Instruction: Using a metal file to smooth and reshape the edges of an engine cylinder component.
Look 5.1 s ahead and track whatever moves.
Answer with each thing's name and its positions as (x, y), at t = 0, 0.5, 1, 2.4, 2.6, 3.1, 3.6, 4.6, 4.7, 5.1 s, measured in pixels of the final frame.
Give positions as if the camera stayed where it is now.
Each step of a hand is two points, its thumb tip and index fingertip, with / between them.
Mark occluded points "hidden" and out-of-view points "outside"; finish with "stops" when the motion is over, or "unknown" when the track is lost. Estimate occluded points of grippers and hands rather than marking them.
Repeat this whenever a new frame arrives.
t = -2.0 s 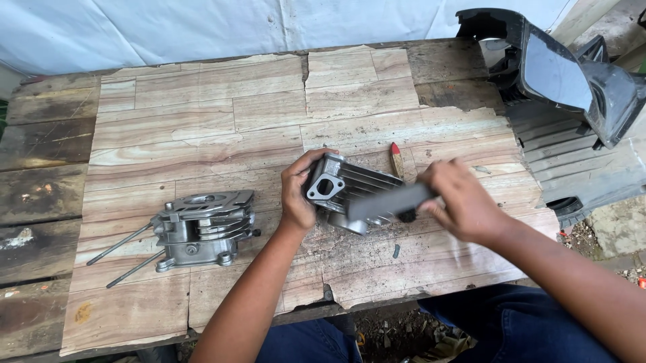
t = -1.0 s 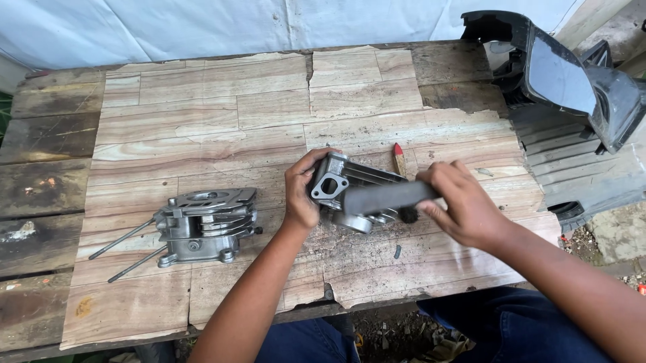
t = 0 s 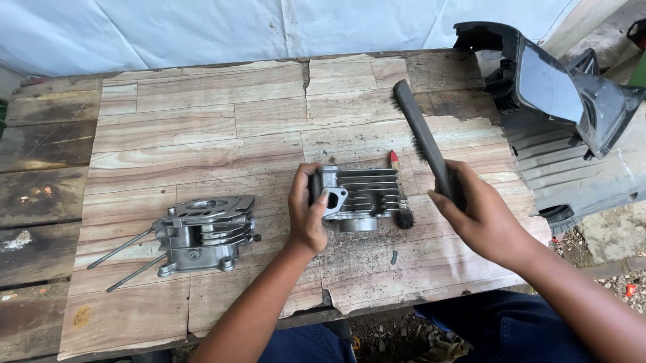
dark gray long-handled wire brush: (427, 143) (398, 164) (415, 143) (423, 171) (414, 175) (390, 172) (385, 189) (370, 202) (384, 170) (367, 189)
left hand: (327, 192)/(332, 169) (323, 181)/(330, 184) (318, 182)/(330, 184) (322, 166)/(323, 186) (326, 164)/(325, 188) (326, 158)/(337, 185) (327, 167)/(333, 192) (337, 176)/(331, 185) (328, 164)/(336, 186) (325, 162)/(334, 185)
right hand: (432, 201)/(433, 173) (426, 209)/(423, 173) (445, 187)/(443, 152) (449, 209)/(441, 166) (445, 206)/(434, 168) (424, 177)/(407, 159) (418, 196)/(406, 178) (398, 208)/(389, 190) (414, 183)/(404, 162) (393, 195)/(383, 177)

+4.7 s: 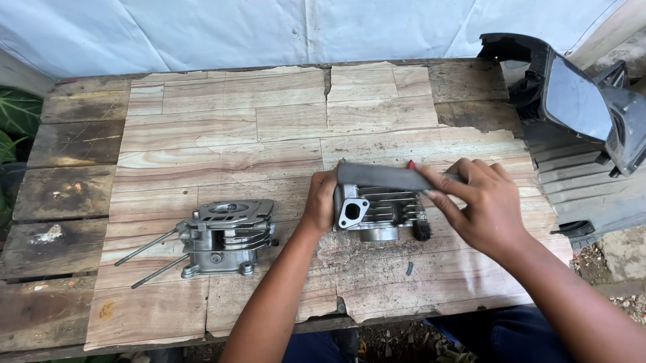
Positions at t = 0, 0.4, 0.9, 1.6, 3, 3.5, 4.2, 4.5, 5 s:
dark gray long-handled wire brush: (401, 178) (383, 197) (373, 201) (406, 207) (424, 209) (428, 196) (436, 174) (418, 190) (433, 166)
left hand: (346, 170)/(353, 192) (342, 168)/(350, 191) (339, 168)/(346, 192) (345, 165)/(358, 191) (342, 165)/(350, 190) (347, 169)/(352, 194) (354, 184)/(354, 168) (342, 167)/(350, 190) (348, 168)/(357, 194)
right hand: (431, 193)/(422, 172) (410, 204)/(401, 185) (399, 206)/(392, 189) (432, 216)/(421, 193) (441, 221)/(428, 198) (444, 210)/(434, 186) (450, 193)/(443, 171) (440, 204)/(431, 180) (453, 186)/(446, 158)

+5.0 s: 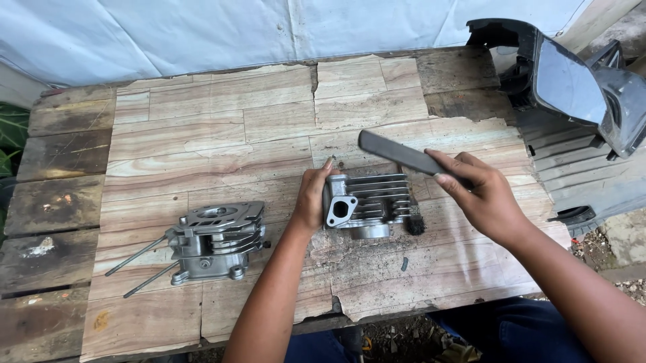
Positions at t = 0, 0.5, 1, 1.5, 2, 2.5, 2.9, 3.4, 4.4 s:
dark gray long-handled wire brush: (417, 160) (388, 191) (382, 211) (380, 219) (381, 216) (389, 206) (380, 221) stops
left hand: (332, 167)/(342, 193) (326, 171)/(332, 197) (324, 171)/(338, 176) (329, 175)/(336, 177) (328, 170)/(336, 175) (324, 170)/(338, 178) (327, 172)/(334, 177) (325, 170)/(335, 177) (345, 199)/(334, 167)
right hand: (438, 180)/(429, 152) (431, 219)/(412, 190) (423, 234)/(402, 208) (417, 236)/(403, 217) (416, 231)/(405, 214) (423, 227)/(410, 204) (415, 238)/(401, 219) (415, 241)/(401, 220) (416, 236)/(400, 220)

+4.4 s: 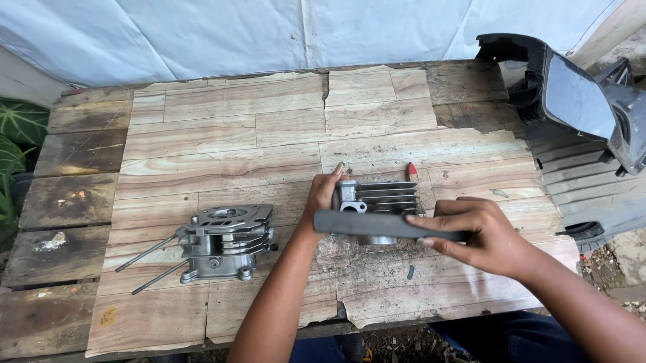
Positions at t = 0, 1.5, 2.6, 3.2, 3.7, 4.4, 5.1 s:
dark gray long-handled wire brush: (389, 226) (400, 189) (397, 196) (398, 194) (391, 196) (394, 188) (397, 210)
left hand: (353, 203)/(342, 171) (351, 186)/(358, 180) (346, 176)/(358, 194) (345, 177)/(355, 195) (342, 174)/(357, 189) (345, 176)/(360, 189) (335, 171)/(344, 191)
right hand: (424, 240)/(409, 225) (431, 213)/(422, 189) (430, 216)/(418, 199) (428, 217)/(418, 200) (420, 218)/(413, 206) (425, 213)/(415, 193) (431, 230)/(419, 212)

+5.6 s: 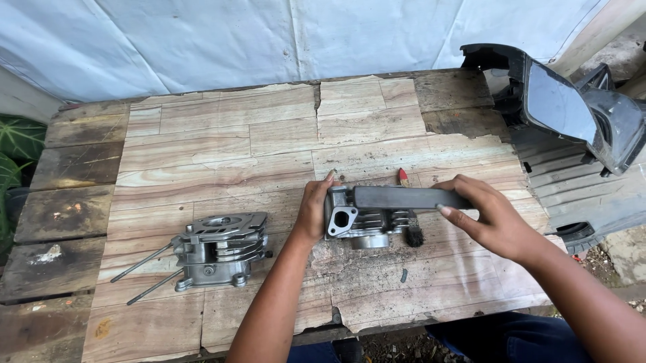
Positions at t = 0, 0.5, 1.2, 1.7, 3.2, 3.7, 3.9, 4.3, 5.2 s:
dark gray long-handled wire brush: (414, 199) (418, 200) (415, 218) (422, 178) (413, 212) (427, 179) (418, 186) (414, 197) (419, 180)
left hand: (326, 181)/(336, 188) (333, 177)/(340, 198) (332, 179)/(340, 199) (341, 195)/(339, 178) (332, 177)/(337, 197) (331, 177)/(340, 199) (336, 179)/(342, 202) (338, 187)/(343, 189) (342, 195)/(341, 179)
right hand: (443, 210)/(438, 200) (434, 212)/(435, 199) (428, 225)/(425, 213) (449, 193)/(436, 200) (436, 225)/(433, 209) (447, 197)/(447, 183) (440, 206)/(426, 182) (441, 211)/(429, 185) (449, 200)/(435, 171)

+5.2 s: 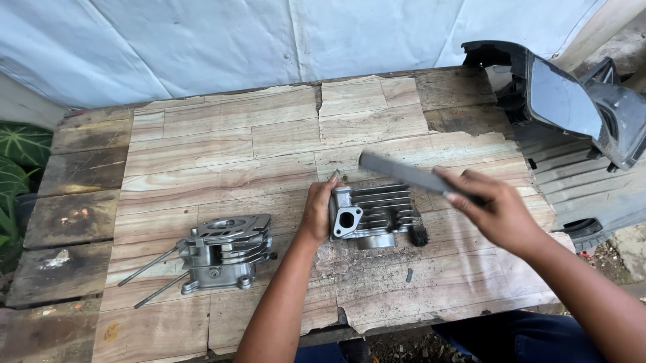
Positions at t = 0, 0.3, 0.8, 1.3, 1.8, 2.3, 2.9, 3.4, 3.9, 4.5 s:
dark gray long-handled wire brush: (421, 178) (425, 171) (416, 187) (398, 200) (392, 194) (406, 174) (415, 179) (423, 188) (425, 215) (427, 212)
left hand: (344, 195)/(342, 178) (332, 186)/(344, 190) (330, 181)/(343, 198) (334, 179)/(344, 206) (342, 177)/(354, 201) (340, 191)/(344, 181) (334, 179)/(340, 201) (333, 181)/(338, 205) (334, 180)/(339, 204) (334, 179)/(343, 191)
right hand: (451, 198)/(436, 169) (451, 192)/(442, 162) (446, 203)/(432, 176) (428, 211)/(417, 191) (423, 209)/(411, 184) (434, 195)/(425, 167) (440, 197)/(433, 172) (446, 201)/(434, 181) (445, 225)/(430, 198) (448, 221)/(433, 196)

